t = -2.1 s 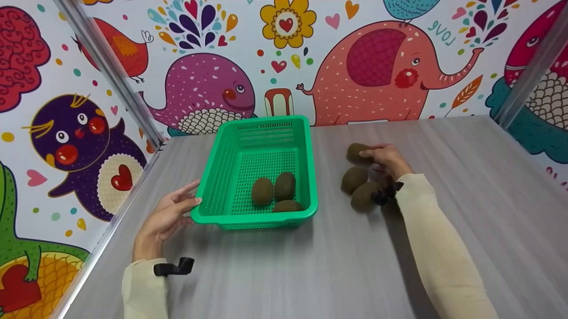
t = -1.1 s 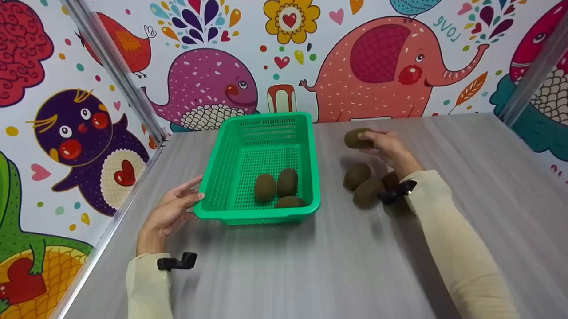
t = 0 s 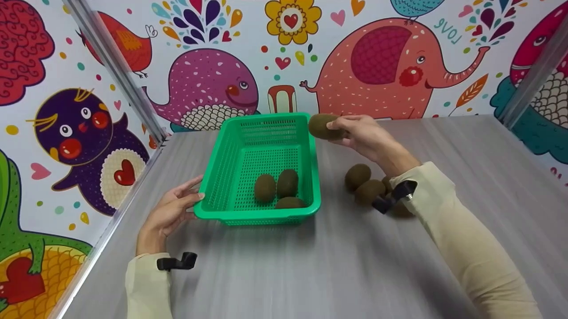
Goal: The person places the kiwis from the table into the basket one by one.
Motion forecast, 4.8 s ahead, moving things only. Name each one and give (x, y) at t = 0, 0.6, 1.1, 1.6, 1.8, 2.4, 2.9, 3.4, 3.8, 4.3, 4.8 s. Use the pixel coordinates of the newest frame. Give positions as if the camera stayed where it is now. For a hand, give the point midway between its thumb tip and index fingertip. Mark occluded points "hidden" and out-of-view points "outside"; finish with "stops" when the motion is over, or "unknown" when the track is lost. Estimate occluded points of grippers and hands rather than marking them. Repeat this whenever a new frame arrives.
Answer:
brown kiwi: (326, 127) (301, 138) (282, 161) (269, 189) (266, 194) (262, 199) (248, 204) stops
right hand: (326, 128) (303, 138) (285, 161) (269, 187) (266, 193) (264, 200) (267, 199) (298, 177) (336, 170) (382, 156) (406, 148)

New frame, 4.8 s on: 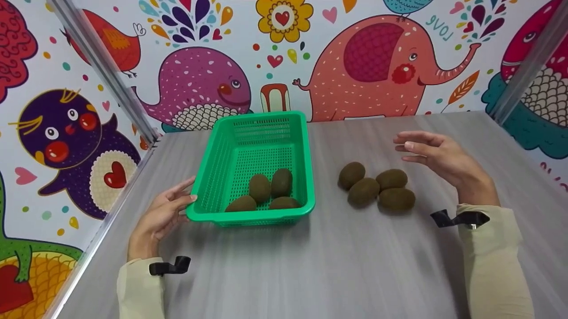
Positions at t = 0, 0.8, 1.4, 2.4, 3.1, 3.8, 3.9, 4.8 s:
brown kiwi: (391, 179) (391, 179) (391, 179) (391, 178) (392, 176) (392, 159) (392, 158) (375, 154)
right hand: (400, 146) (399, 158) (392, 172) (392, 177) (393, 174) (393, 157) (392, 156) (374, 156)

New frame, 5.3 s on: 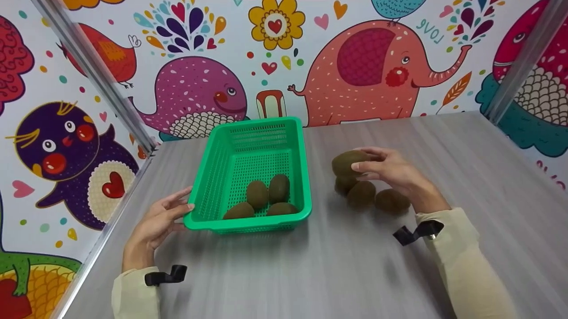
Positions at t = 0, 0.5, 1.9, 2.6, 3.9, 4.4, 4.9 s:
brown kiwi: (350, 164) (323, 161) (256, 175) (236, 188) (235, 175) stops
right hand: (351, 164) (325, 160) (257, 175) (238, 189) (245, 165) (293, 148) (359, 146)

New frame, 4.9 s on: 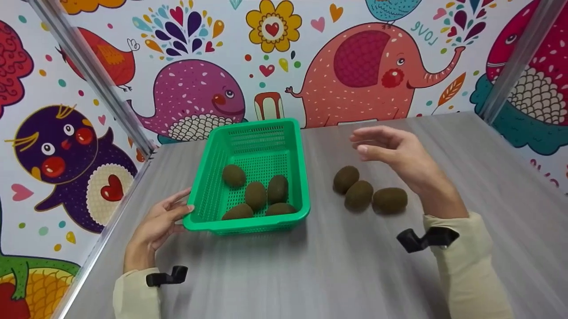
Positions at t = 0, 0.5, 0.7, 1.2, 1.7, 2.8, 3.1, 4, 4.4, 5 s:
brown kiwi: (390, 200) (390, 200) (390, 200) (390, 200) (390, 200) (392, 188) (393, 175) (384, 152) (379, 152) (359, 153)
right hand: (356, 145) (390, 161) (402, 166) (405, 181) (397, 195) (393, 190) (395, 174) (393, 151) (387, 150) (367, 148)

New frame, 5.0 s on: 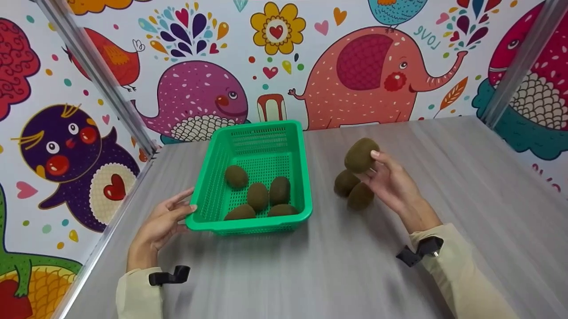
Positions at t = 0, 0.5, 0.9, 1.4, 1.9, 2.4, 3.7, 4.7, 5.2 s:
brown kiwi: (361, 155) (333, 151) (307, 147) (276, 154) (261, 156) (248, 164) (228, 192) stops
right hand: (369, 151) (339, 145) (311, 141) (273, 148) (258, 150) (245, 162) (236, 191) (260, 166) (289, 162)

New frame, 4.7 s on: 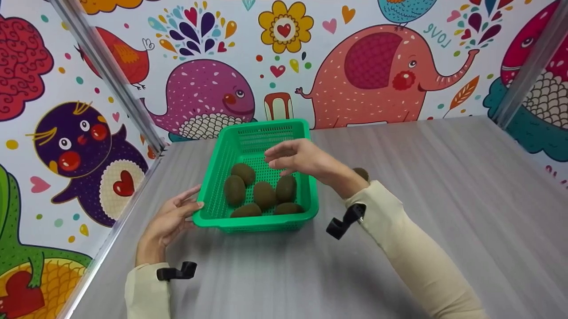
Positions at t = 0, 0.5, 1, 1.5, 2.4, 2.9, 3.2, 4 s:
brown kiwi: (366, 197) (366, 197) (366, 197) (366, 197) (366, 197) (367, 197) (367, 198) (366, 186)
right hand: (266, 164) (295, 160) (332, 157) (362, 159) (373, 184) (368, 190) (369, 193) (366, 186)

